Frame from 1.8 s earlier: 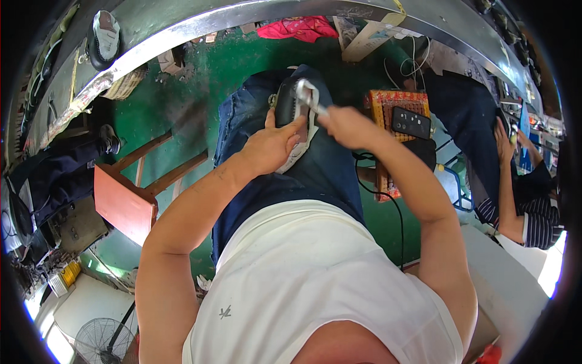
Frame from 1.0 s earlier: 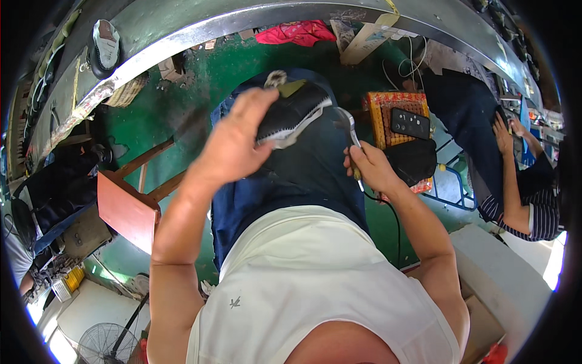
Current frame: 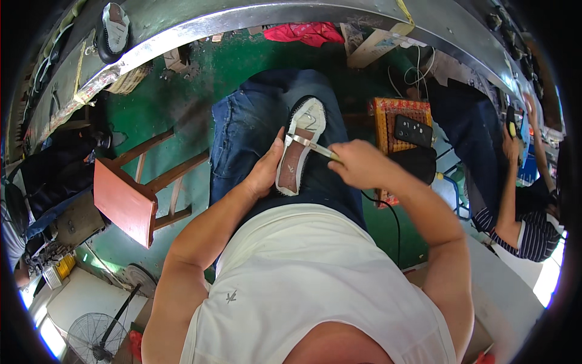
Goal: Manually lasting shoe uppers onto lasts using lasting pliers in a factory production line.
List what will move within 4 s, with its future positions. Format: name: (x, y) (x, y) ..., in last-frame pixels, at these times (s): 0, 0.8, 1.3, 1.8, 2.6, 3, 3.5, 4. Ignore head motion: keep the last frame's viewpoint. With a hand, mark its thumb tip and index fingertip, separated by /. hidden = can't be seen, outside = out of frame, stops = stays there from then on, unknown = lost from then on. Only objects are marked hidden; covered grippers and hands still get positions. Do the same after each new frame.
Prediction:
metal lasting pliers: (316, 148) (335, 155) (322, 123) (348, 137) (332, 97) (327, 94) (321, 90) (315, 126)
black and olive shoe on last: (300, 146) (307, 143) (307, 141) (278, 111) outside stops
black and olive shoe on last: hidden hidden hidden hidden hidden hidden outside (125, 33)
left hand: (280, 137)/(287, 130) (301, 148)/(308, 120) (299, 146)/(290, 116) (259, 124)/(262, 86) unknown
right hand: (331, 167)/(335, 160) (337, 169)/(329, 177) (326, 135)/(336, 149) (348, 146)/(339, 152) (332, 89)/(325, 101) (335, 90)/(331, 99) (327, 93)/(319, 110) (320, 133)/(312, 147)

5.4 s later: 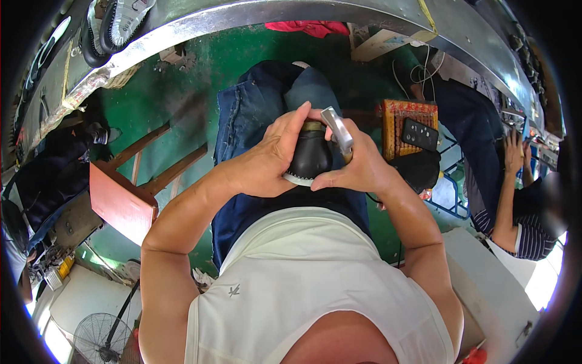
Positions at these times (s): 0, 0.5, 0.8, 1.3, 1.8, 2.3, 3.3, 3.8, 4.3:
metal lasting pliers: (340, 135) (351, 137) (400, 91) (348, 138) (325, 166) (319, 165) (322, 121) (370, 149) (345, 164)
black and olive shoe on last: (308, 153) (311, 145) (322, 128) (305, 150) (311, 152) (303, 139) (306, 142) (310, 129) (311, 145)
left hand: (302, 180)/(309, 106) (292, 119)/(298, 114) (297, 96)/(305, 96) (288, 138)/(294, 137) (298, 175)/(285, 141) (272, 138)/(280, 132) (299, 164)/(282, 137) (286, 161)/(276, 105) (288, 133)/(296, 127)
right hand: (313, 181)/(326, 136) (322, 165)/(341, 127) (343, 151)/(364, 103) (332, 161)/(332, 144) (347, 175)/(348, 169) (337, 175)/(332, 158) (333, 139)/(343, 139) (360, 165)/(358, 162) (357, 188)/(349, 162)

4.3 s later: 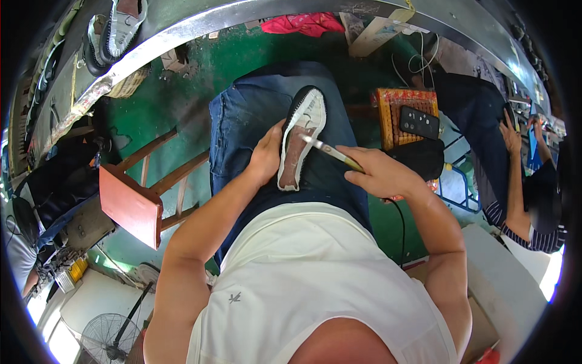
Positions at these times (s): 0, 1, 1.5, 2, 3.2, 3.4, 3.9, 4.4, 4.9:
metal lasting pliers: (333, 153) (323, 135) (313, 108) (313, 139) (333, 118) (333, 122) (312, 129) (312, 114) (321, 93)
black and olive shoe on last: (301, 138) (298, 130) (299, 132) (300, 131) outside outside hidden hidden hidden
black and olive shoe on last: (123, 27) (123, 27) (123, 27) (123, 27) (117, 24) (131, 16) (281, 139) (287, 135) (293, 140)
left hand: (277, 127)/(287, 123) (295, 132)/(286, 104) (298, 139)/(282, 111) (296, 166)/(274, 121) outside outside (275, 100)/(279, 83) (285, 93)/(288, 84) (282, 158)/(276, 113)
right hand: (347, 176)/(338, 151) (323, 150)/(325, 155) (318, 118)/(327, 134) (320, 149)/(330, 149) (340, 123)/(331, 139) (337, 132)/(330, 143) (316, 151)/(309, 150) (312, 132)/(319, 138) (304, 137)/(310, 110)

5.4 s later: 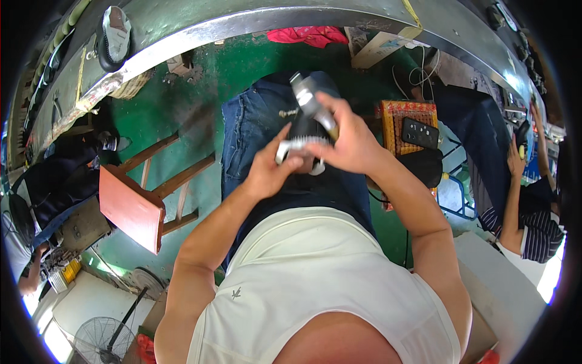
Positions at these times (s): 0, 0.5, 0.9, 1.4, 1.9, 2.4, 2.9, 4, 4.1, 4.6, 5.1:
metal lasting pliers: (316, 109) (342, 67) (343, 70) (346, 142) (319, 160) (328, 156) (330, 152) (322, 113) (320, 142) (319, 158) (362, 142)
black and olive shoe on last: (303, 141) (291, 142) (277, 137) (298, 137) (308, 139) (313, 142) (305, 130) (309, 136) (309, 137) (309, 136) (304, 117)
left hand: (300, 162)/(292, 132) (265, 119)/(287, 122) (258, 119)/(279, 106) (290, 150)/(297, 130) (303, 172)/(294, 135) (302, 160)/(298, 134) (280, 127)/(288, 122) (300, 152)/(287, 131) (302, 156)/(285, 134) (306, 172)/(286, 134) (284, 144)/(273, 114)
right hand: (309, 151)/(318, 98) (321, 99)/(327, 82) (320, 95)/(327, 92) (350, 167)/(345, 153) (344, 166)/(335, 147) (355, 169)/(351, 157) (342, 168)/(343, 156) (327, 135)/(338, 142) (327, 153)/(339, 156) (324, 167)/(335, 165) (356, 158)/(354, 158)

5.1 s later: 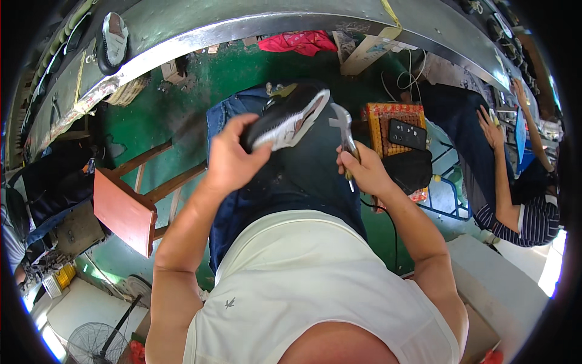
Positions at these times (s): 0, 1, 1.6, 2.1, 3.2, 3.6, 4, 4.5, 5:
metal lasting pliers: (346, 141) (324, 149) (334, 143) (325, 150) (344, 138) (327, 138) (328, 132) (331, 140) (301, 139)
black and olive shoe on last: (286, 116) (303, 150) (301, 142) (305, 141) (285, 140) outside outside outside hidden
black and olive shoe on last: (113, 43) (113, 43) (113, 43) (113, 43) (113, 43) (113, 43) (113, 43) (204, 109) (270, 138)
left hand: (268, 144)/(257, 115) (287, 147)/(283, 130) (297, 158)/(282, 121) (300, 150)/(300, 120) (275, 156)/(271, 131) outside outside (170, 64)/(180, 51) (260, 133)/(259, 87)
right hand: (340, 156)/(339, 158) (345, 169)/(354, 165) (343, 158)/(339, 143) (320, 162)/(321, 170) (337, 152)/(340, 160) (329, 145)/(328, 157) (332, 142)/(328, 155) (325, 151)/(323, 154) (302, 164)/(296, 159)

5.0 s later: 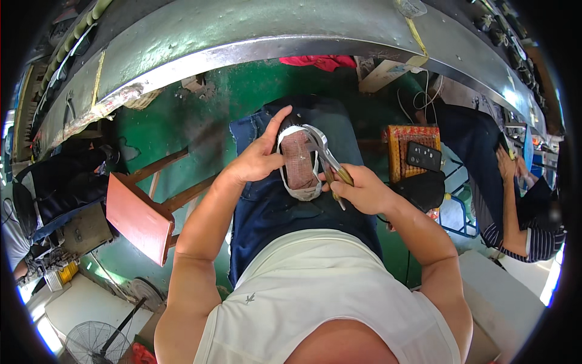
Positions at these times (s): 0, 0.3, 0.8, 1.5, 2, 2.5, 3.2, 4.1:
metal lasting pliers: (330, 162) (330, 150) (337, 150) (350, 144) (340, 146) (342, 111) (357, 182) (337, 181)
black and olive shoe on last: (299, 159) (301, 157) (307, 152) (326, 192) (327, 182) (316, 151) (326, 171) (325, 170)
left hand: (292, 155)/(291, 109) (297, 133)/(293, 108) (304, 125)/(306, 103) (325, 206)/(327, 160) (321, 202)/(321, 148) (315, 171)/(301, 140) (320, 205)/(311, 164) (319, 195)/(305, 163)
right hand: (331, 186)/(324, 181) (328, 170)/(326, 169) (341, 162)/(331, 166) (336, 171)/(333, 156) (331, 205)/(334, 151) (322, 159)/(339, 122) (368, 200)/(365, 187) (361, 199)/(367, 190)

